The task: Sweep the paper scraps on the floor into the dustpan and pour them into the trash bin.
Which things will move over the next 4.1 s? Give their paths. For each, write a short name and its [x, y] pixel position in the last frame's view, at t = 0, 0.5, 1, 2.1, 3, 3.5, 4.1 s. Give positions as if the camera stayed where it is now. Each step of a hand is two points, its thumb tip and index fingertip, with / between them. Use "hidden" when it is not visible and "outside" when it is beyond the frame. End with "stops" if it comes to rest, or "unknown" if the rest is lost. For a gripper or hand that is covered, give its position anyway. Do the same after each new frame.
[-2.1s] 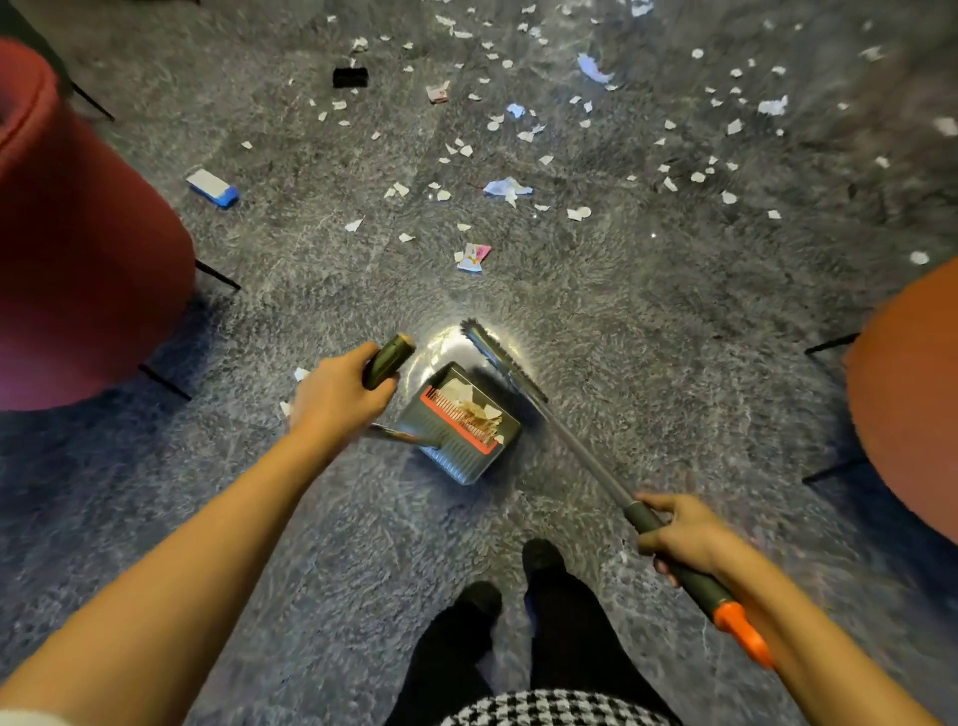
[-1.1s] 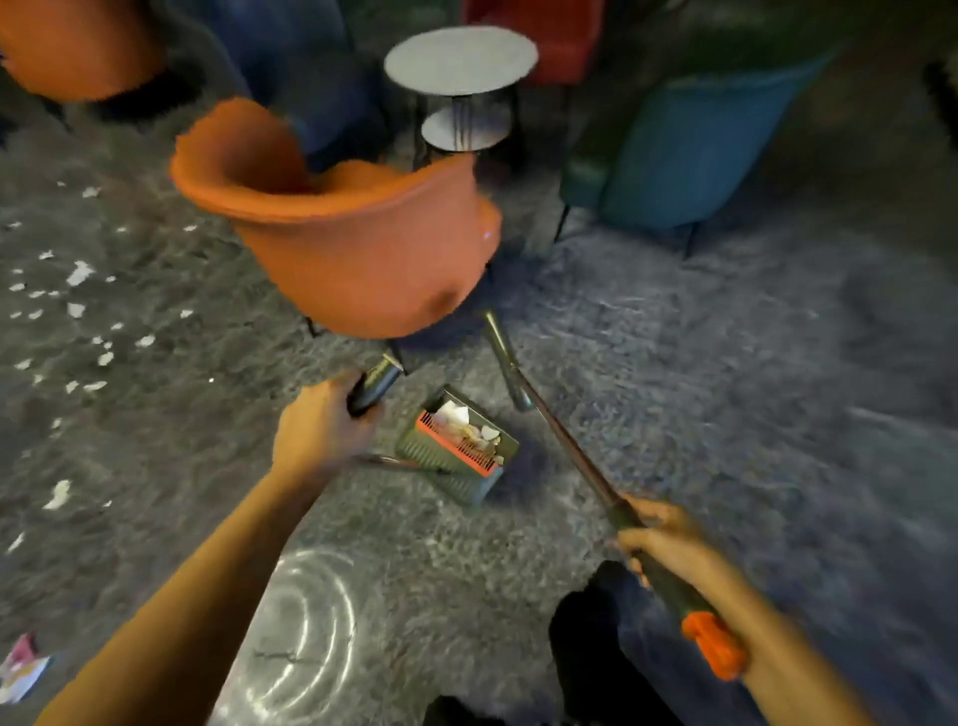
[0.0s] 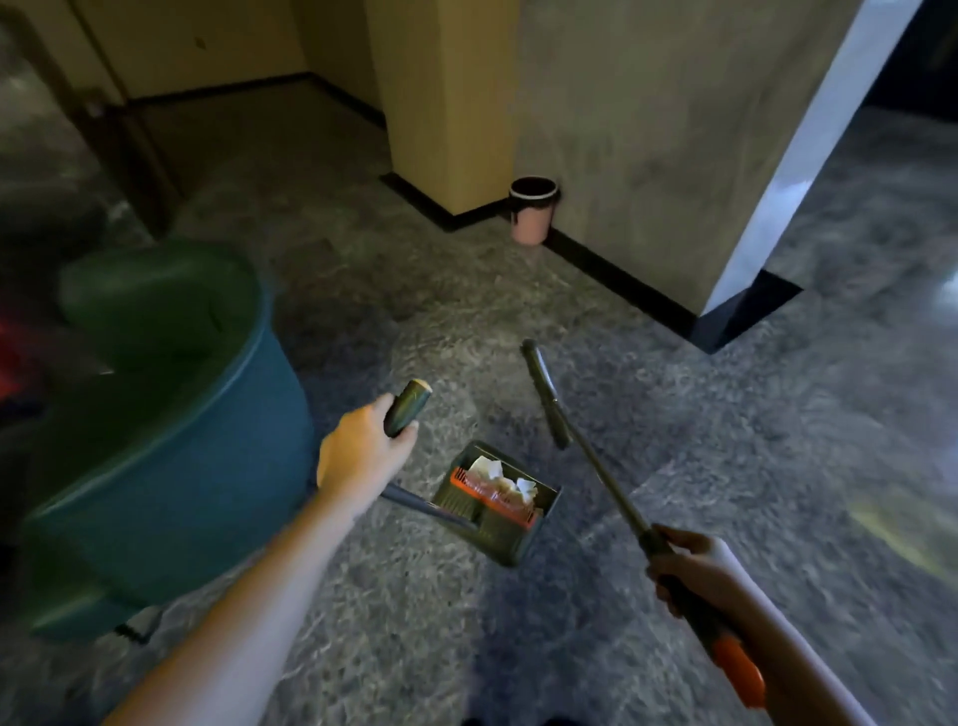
broom with orange-tipped handle: [611, 484] [554, 276] [514, 177] [479, 93] [484, 95] stops
long-handled dustpan with orange comb: [495, 501] [477, 262] [457, 166] [447, 60] [470, 60] [470, 58] [476, 62]
pile of paper scraps and wrappers: [501, 485] [481, 254] [461, 160] [451, 57] [475, 61] [474, 63] [478, 69]
left hand: [415, 420]/[399, 428] [440, 214]/[429, 206] [436, 119]/[424, 123] [440, 22]/[432, 28] [474, 52]/[475, 43] [470, 58]/[474, 49] [473, 68]/[477, 64]
right hand: [649, 575]/[639, 537] [571, 311]/[570, 305] [525, 192]/[526, 193] [476, 100]/[488, 101] [469, 105]/[485, 106] [475, 97]/[491, 97] [473, 100]/[490, 100]

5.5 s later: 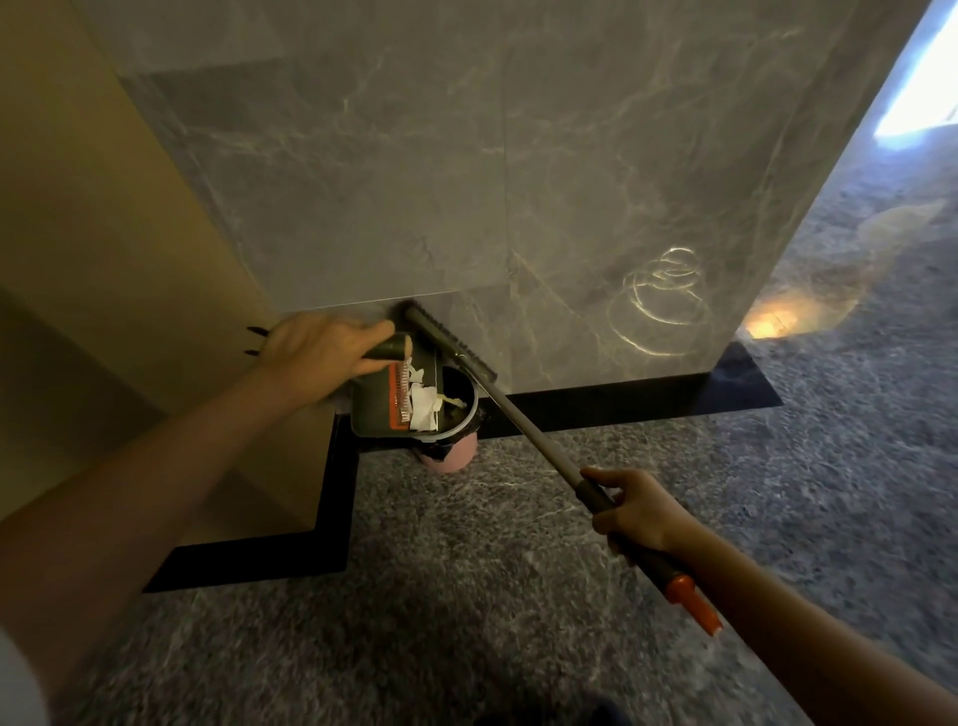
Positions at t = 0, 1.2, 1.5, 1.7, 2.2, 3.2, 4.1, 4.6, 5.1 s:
broom with orange-tipped handle: [539, 440] [554, 443] [552, 442] [548, 438] [542, 445] [809, 569] outside outside hidden
long-handled dustpan with orange comb: [395, 394] [406, 385] [399, 383] [397, 369] [394, 376] [628, 518] outside outside hidden
pile of paper scraps and wrappers: [422, 400] [440, 387] [456, 399] [457, 403] hidden hidden hidden hidden hidden
left hand: [378, 367]/[367, 340] [389, 358]/[393, 331] [386, 360]/[387, 331] [386, 324]/[379, 296] [345, 320]/[337, 297] [602, 326]/[577, 313] outside outside unknown
right hand: [590, 523]/[578, 462] [602, 527]/[591, 471] [600, 524]/[588, 468] [592, 519]/[583, 462] [588, 524]/[577, 464] outside/[844, 643] outside outside unknown

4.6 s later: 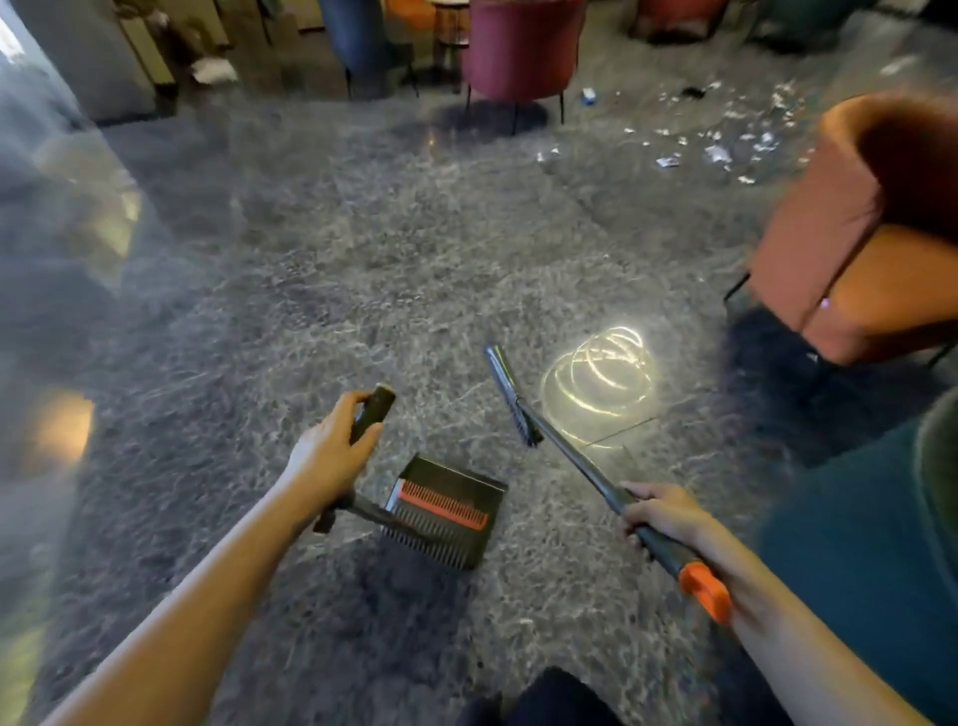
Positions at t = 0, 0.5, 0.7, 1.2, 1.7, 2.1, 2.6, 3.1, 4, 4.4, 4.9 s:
broom with orange-tipped handle: [576, 458] [588, 259] [589, 196] [596, 118] [622, 63] [609, 38] [599, 23] [585, 22] [558, 47] [558, 33] [556, 33]
long-handled dustpan with orange comb: [445, 512] [503, 288] [519, 220] [541, 104] [570, 65] [569, 38] [559, 28] [548, 26] [535, 27] stops
small white paper scrap: hidden [560, 153] [560, 153] [560, 153] [560, 153] [560, 153] [560, 153] [560, 153] [545, 77] [536, 30] [537, 25]
narrow white paper scrap: hidden [544, 159] [544, 159] [544, 159] [544, 159] [544, 159] [544, 159] [544, 159] [537, 77] [533, 28] [534, 23]
left hand: [377, 421]/[367, 395] [460, 202]/[454, 192] [485, 147]/[480, 138] [527, 63]/[525, 57] [552, 30]/[550, 25] [549, 11]/[546, 7] [546, 12]/[544, 9] [537, 16]/[536, 14] stops
right hand: [623, 535]/[604, 504] [608, 295]/[597, 289] [606, 229]/[596, 214] [599, 135]/[598, 136] [628, 76]/[627, 75] [617, 49]/[616, 43] [604, 30]/[604, 26] [587, 29]/[587, 24] [560, 45]/[560, 53] [565, 29]/[563, 35] [556, 37]/[557, 34]

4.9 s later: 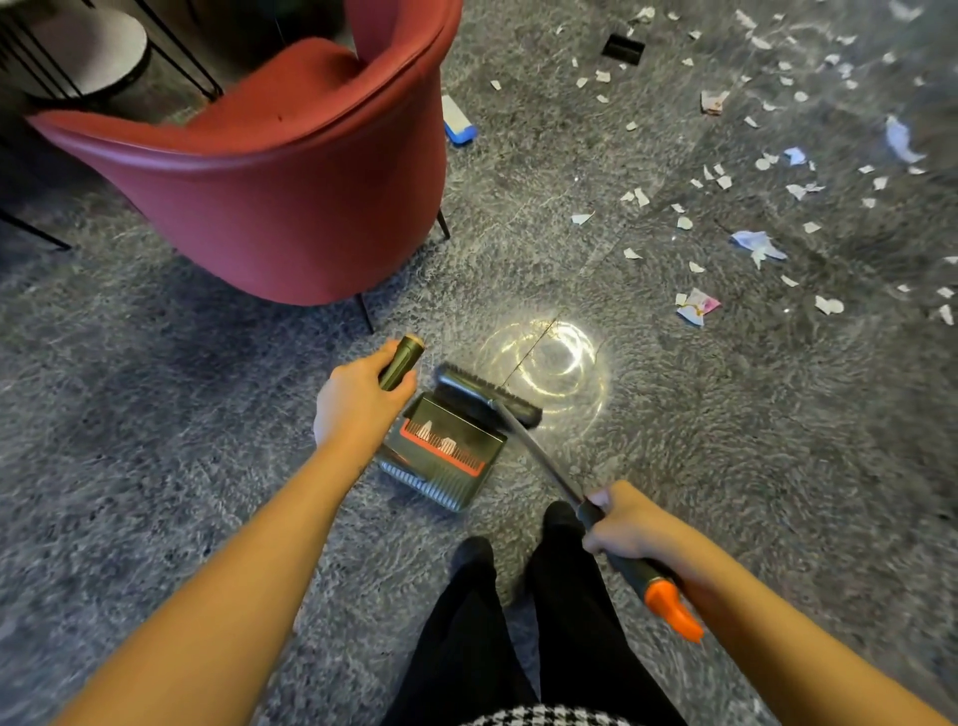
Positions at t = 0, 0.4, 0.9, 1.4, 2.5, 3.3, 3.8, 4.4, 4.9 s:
broom with orange-tipped handle: [551, 469] [561, 465] [651, 297] [746, 144] [726, 41] [712, 64] [694, 73] [716, 60] [683, 76]
long-handled dustpan with orange comb: [442, 452] [447, 436] [543, 276] [641, 111] [636, 19] [627, 26] [629, 26] [632, 24] [623, 27]
small white paper scrap: [448, 445] [453, 430] [550, 269] [647, 108] [641, 18] [633, 24] [634, 24] [637, 22] hidden
narrow white paper scrap: [425, 431] [430, 414] [532, 253] [631, 92] [630, 5] [623, 11] [624, 12] [626, 9] hidden
triangular white paper scrap: [581, 219] [581, 219] [581, 219] [581, 219] [581, 219] [581, 219] [595, 162] [632, 15] hidden
left hand: [409, 366]/[403, 339] [419, 359]/[410, 328] [517, 198]/[510, 170] [609, 42]/[600, 16] outside stops
right hand: [592, 549]/[589, 535] [627, 553]/[605, 537] [693, 373]/[674, 354] [769, 185]/[760, 172] [728, 76]/[733, 64] [747, 76]/[728, 78] [709, 99]/[702, 106] [755, 76]/[736, 79] [709, 95]/[694, 101]

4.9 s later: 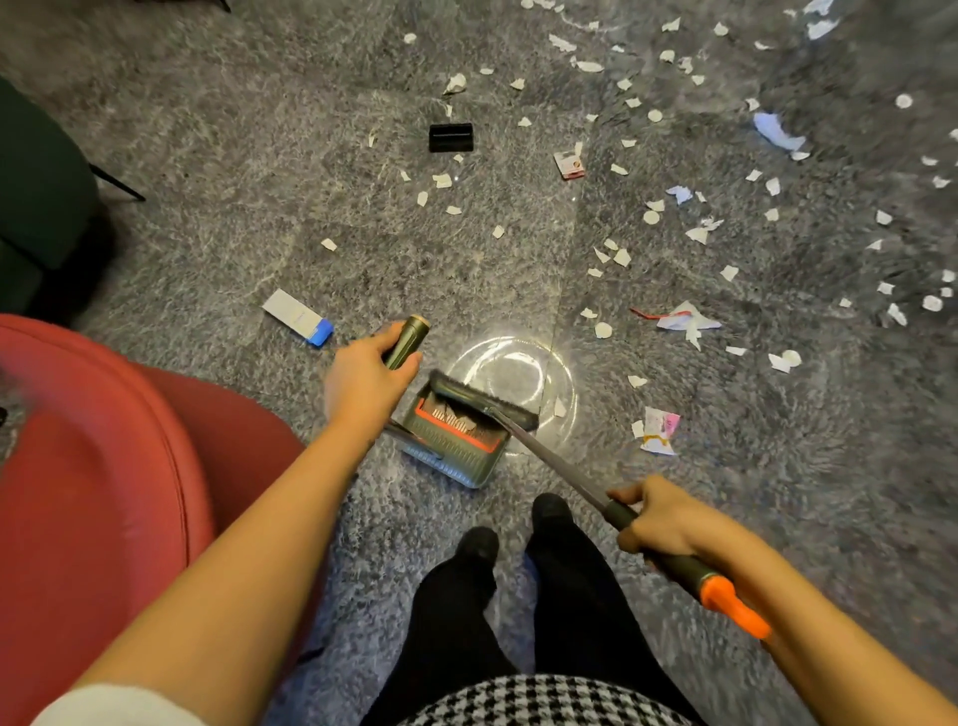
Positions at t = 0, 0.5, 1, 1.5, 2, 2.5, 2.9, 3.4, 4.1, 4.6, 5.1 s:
broom with orange-tipped handle: [569, 473] [596, 494] [572, 486] [559, 452] [537, 496] [553, 481] [569, 437] [564, 476] [585, 453] [582, 453] [596, 545]
long-handled dustpan with orange comb: [454, 434] [438, 460] [440, 472] [420, 461] [418, 452] [416, 454] [428, 447] [422, 455] [420, 467] [443, 501] [440, 537]
left hand: [415, 348]/[403, 317] [403, 368]/[386, 339] [398, 381]/[390, 347] [383, 376]/[370, 343] [385, 357]/[374, 327] [387, 367]/[374, 335] [378, 361]/[366, 330] [361, 379]/[349, 347] [369, 401]/[359, 370] [372, 446]/[349, 416] [376, 450]/[350, 420]
right hand: [624, 543]/[599, 512] [639, 584]/[617, 521] [588, 558]/[577, 535] [597, 531]/[583, 493] [574, 588]/[565, 553] [622, 575]/[594, 510] [609, 513]/[600, 467] [624, 562]/[602, 524] [641, 529]/[618, 473] [624, 517]/[618, 498] [685, 614]/[643, 566]

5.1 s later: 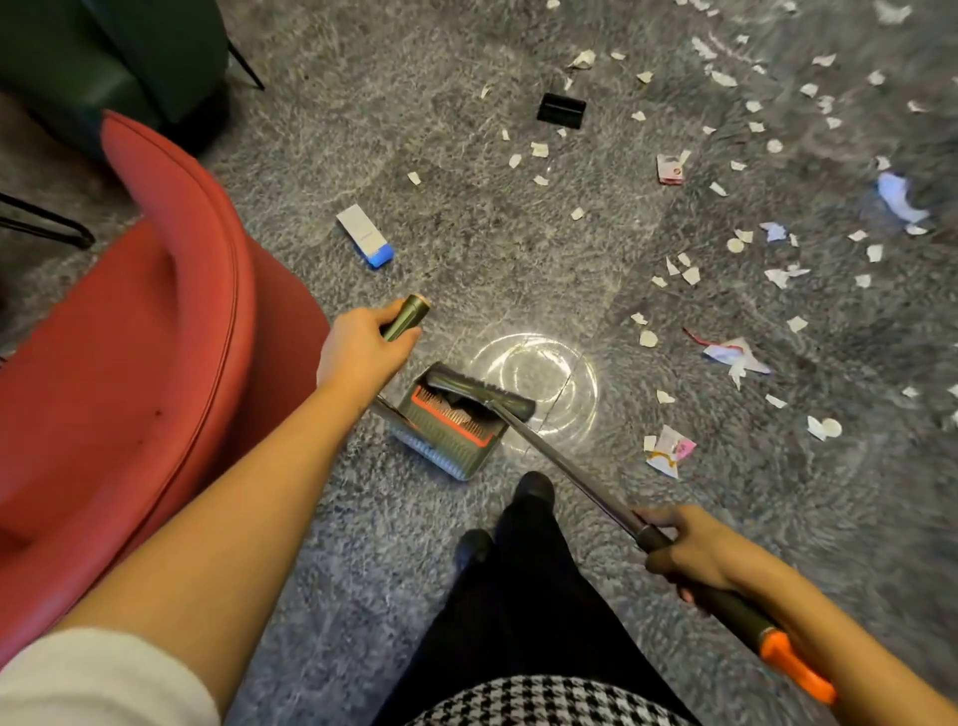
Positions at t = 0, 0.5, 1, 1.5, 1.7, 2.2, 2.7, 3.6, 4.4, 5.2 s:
broom with orange-tipped handle: [587, 486] [622, 463] [631, 356] [527, 177] [486, 109] [420, 28] [404, 60] [438, 87] [457, 83] outside
long-handled dustpan with orange comb: [448, 425] [452, 425] [467, 349] [406, 181] [375, 132] [359, 116] [348, 104] [356, 123] [367, 124] [367, 27]
small white and blue box: [365, 237] [365, 237] [365, 237] [365, 237] [365, 237] [365, 237] [336, 95] [353, 113] [366, 114] [372, 21]
left hand: [416, 325]/[401, 295] [417, 323]/[402, 293] [393, 221]/[379, 201] [311, 101]/[288, 93] [291, 68]/[265, 62] [272, 80]/[245, 76] [268, 80]/[245, 76] [274, 87]/[250, 86] [299, 69]/[274, 67] outside
right hand: [653, 567]/[625, 520] [672, 545]/[653, 489] [678, 423]/[656, 389] [572, 214]/[557, 195] [529, 142]/[515, 137] [457, 58]/[451, 41] [450, 67]/[437, 67] [497, 66]/[469, 83] [508, 69]/[482, 77] outside

